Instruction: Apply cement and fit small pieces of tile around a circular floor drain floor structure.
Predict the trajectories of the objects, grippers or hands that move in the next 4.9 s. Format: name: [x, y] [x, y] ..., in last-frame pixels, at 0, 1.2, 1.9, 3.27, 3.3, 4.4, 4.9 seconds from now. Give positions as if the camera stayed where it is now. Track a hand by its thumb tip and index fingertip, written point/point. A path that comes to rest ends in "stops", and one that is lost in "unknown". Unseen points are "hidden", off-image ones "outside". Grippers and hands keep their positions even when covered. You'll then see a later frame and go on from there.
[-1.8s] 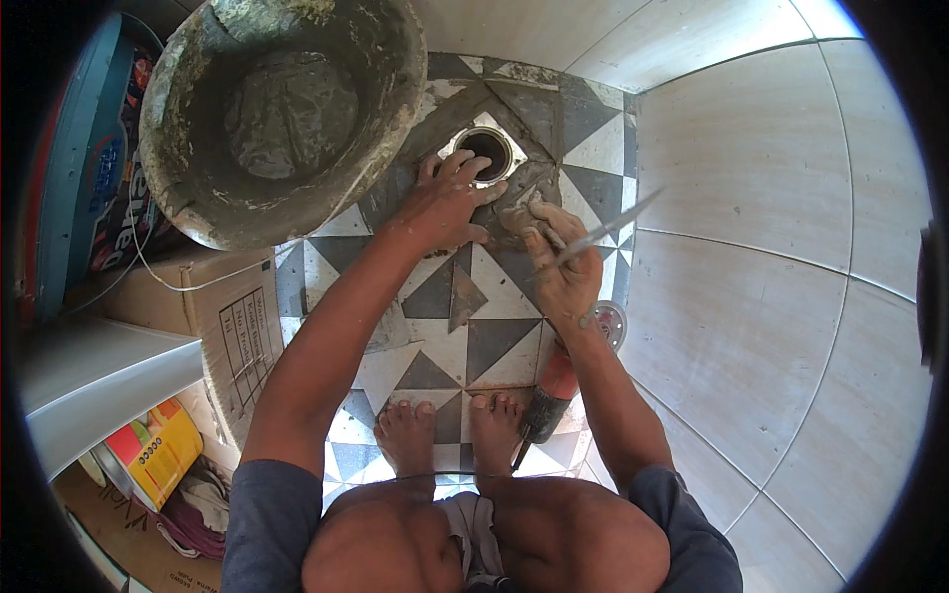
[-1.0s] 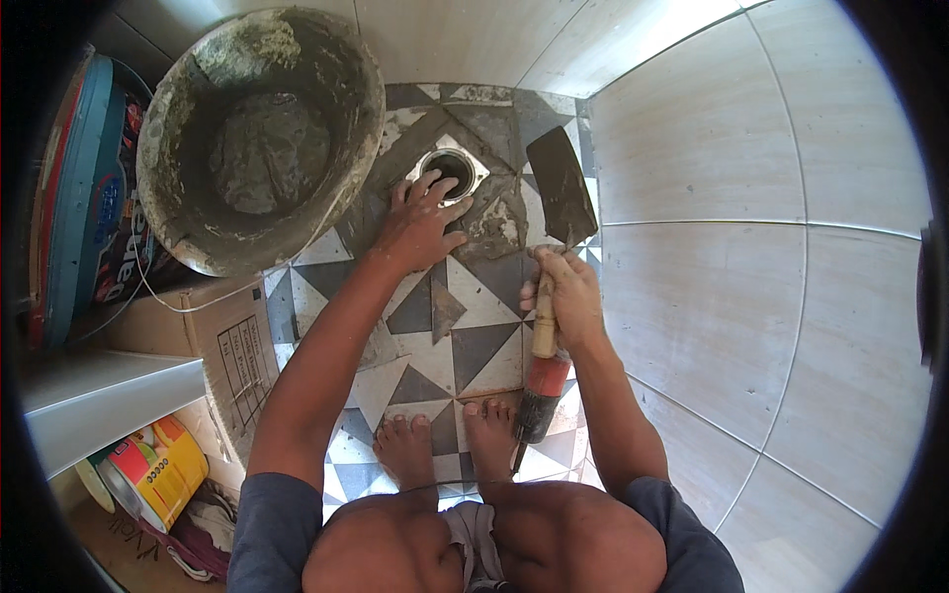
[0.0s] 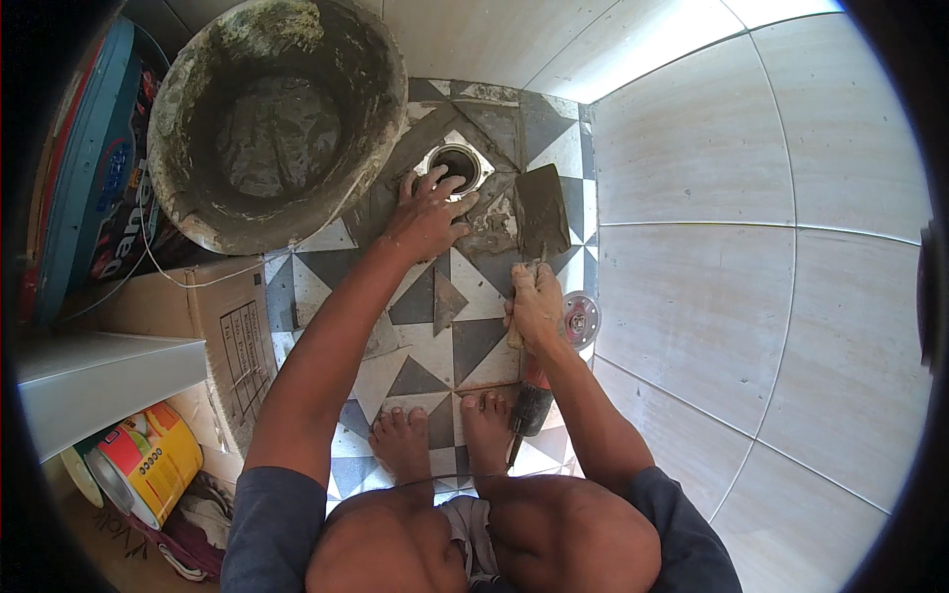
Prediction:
trowel with wooden handle: [537, 252] [533, 294] [505, 299] [467, 251] [466, 250] [463, 278] [461, 242]
left hand: [465, 232]/[472, 198] [453, 229]/[461, 208] [436, 222]/[460, 213] [379, 231]/[378, 203] [376, 233]/[376, 205] [366, 249]/[359, 219] [373, 258]/[366, 225]
right hand: [515, 264]/[520, 279] [514, 302]/[512, 315] [488, 322]/[493, 335] [460, 297]/[471, 282] [457, 297]/[470, 284] [441, 325]/[453, 311] [444, 287]/[455, 271]

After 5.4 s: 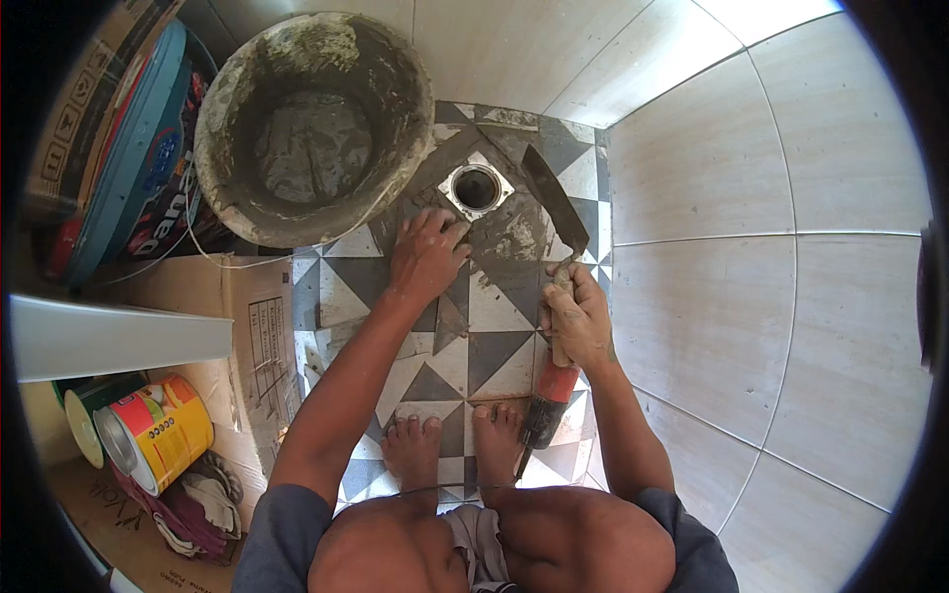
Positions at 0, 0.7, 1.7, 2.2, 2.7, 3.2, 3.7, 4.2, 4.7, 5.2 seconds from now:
trowel with wooden handle: [569, 245] [609, 213] [555, 179] [550, 173] [562, 181] [613, 207] [592, 223] [590, 228] [572, 233] [567, 230]
left hand: [466, 252]/[463, 227] [477, 252]/[479, 226] [477, 254]/[483, 229] [477, 254]/[486, 227] [481, 253]/[486, 227] [498, 214]/[493, 197] [501, 217]/[491, 192] [474, 241]/[472, 215] [468, 253]/[463, 228] [471, 261]/[470, 238]
right hand: [547, 288]/[546, 277] [556, 223]/[553, 213] [519, 202]/[519, 189] [517, 198]/[519, 188] [524, 202]/[528, 186] [566, 231]/[564, 218] [586, 234]/[575, 241] [581, 240]/[575, 254] [563, 256]/[570, 272] [558, 259]/[573, 260]

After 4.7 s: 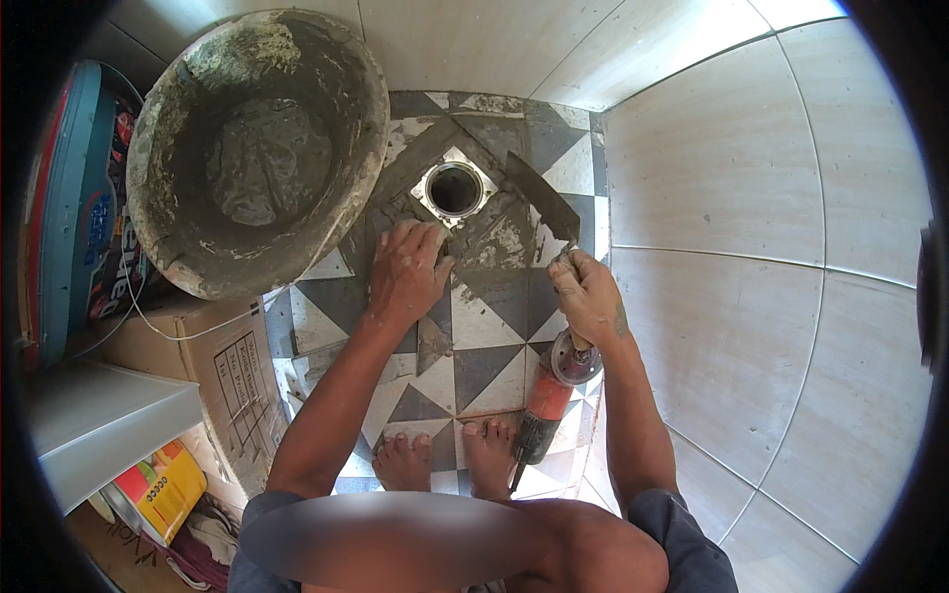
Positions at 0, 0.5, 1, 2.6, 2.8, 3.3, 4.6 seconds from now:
trowel with wooden handle: [562, 234] [556, 231] [561, 231] [317, 201] stops
left hand: [446, 262]/[439, 234] [451, 270]/[447, 246] [456, 266]/[448, 236] [358, 309]/[337, 277] [371, 319]/[350, 281] [313, 291]/[281, 256] [330, 426]/[302, 400]
right hand: [552, 263]/[561, 279] [547, 267]/[564, 264] [550, 267]/[567, 269] [527, 220]/[535, 178] [604, 289]/[608, 269] [571, 298]/[577, 273] [410, 416]/[407, 387]

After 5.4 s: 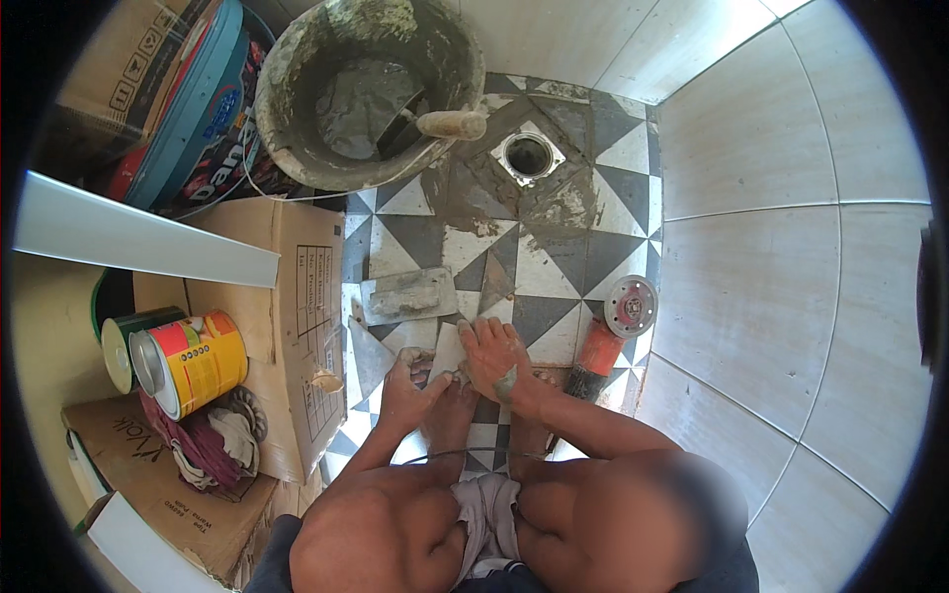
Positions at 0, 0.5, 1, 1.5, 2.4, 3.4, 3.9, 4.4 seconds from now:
red angle grinder: [601, 347] [601, 347] [601, 347] [606, 346] [627, 293] [627, 305] [641, 318] [625, 344]
light triangular tile piece: [452, 353] [518, 326] [538, 306] [541, 285] [541, 285] [541, 285] [541, 285] [555, 291]
left hand: [448, 376]/[429, 356] [478, 337]/[478, 322] [540, 305]/[518, 275] [567, 359]/[547, 322] [590, 317]/[587, 290] [618, 337]/[606, 328] [553, 362]/[544, 332] [538, 334]/[534, 309]
right hand: [465, 360]/[467, 328] [534, 341]/[529, 346] [562, 358]/[566, 347] [578, 353]/[606, 344] [637, 297]/[631, 271] [650, 297]/[624, 295] [634, 328]/[633, 312] [616, 369]/[614, 342]

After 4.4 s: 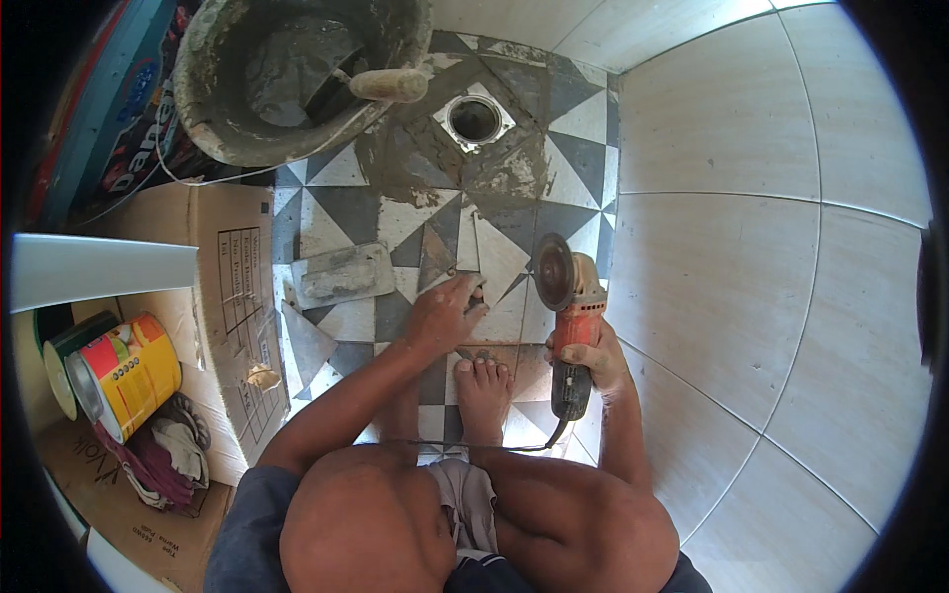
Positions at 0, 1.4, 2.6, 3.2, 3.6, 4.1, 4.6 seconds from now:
red angle grinder: [575, 323] [546, 343] stops
left hand: [480, 309]/[475, 283] [482, 314]/[479, 232] stops
right hand: [565, 349]/[562, 318] [539, 369]/[538, 341] stops

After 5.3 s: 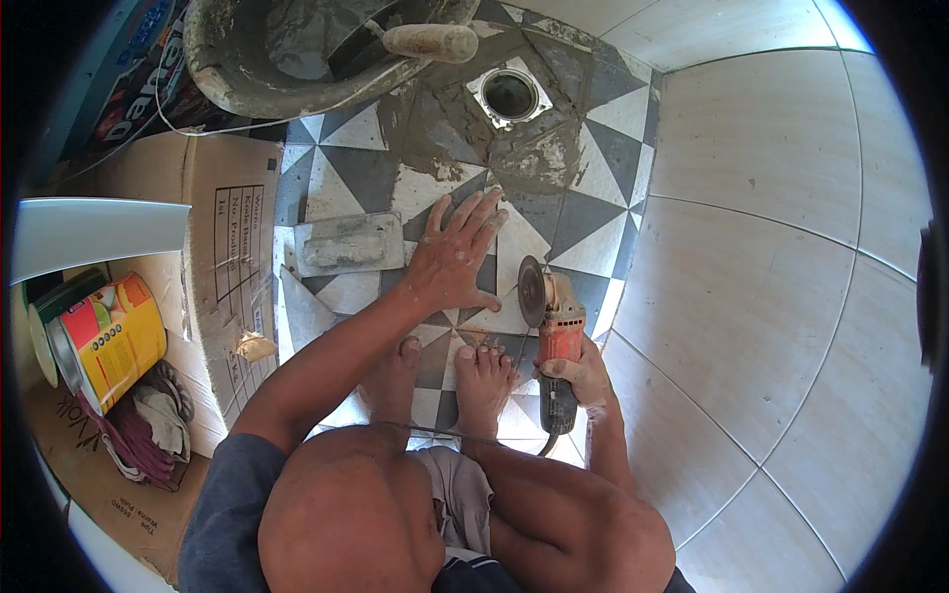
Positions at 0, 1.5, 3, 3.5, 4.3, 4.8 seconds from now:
red angle grinder: [559, 339] [559, 340] [561, 333] [560, 325] [560, 310] [563, 304]
right hand: [547, 366]/[549, 337] [546, 366]/[549, 337] [546, 359]/[549, 331] [546, 352]/[547, 319] [547, 335]/[551, 306] [548, 328]/[551, 301]

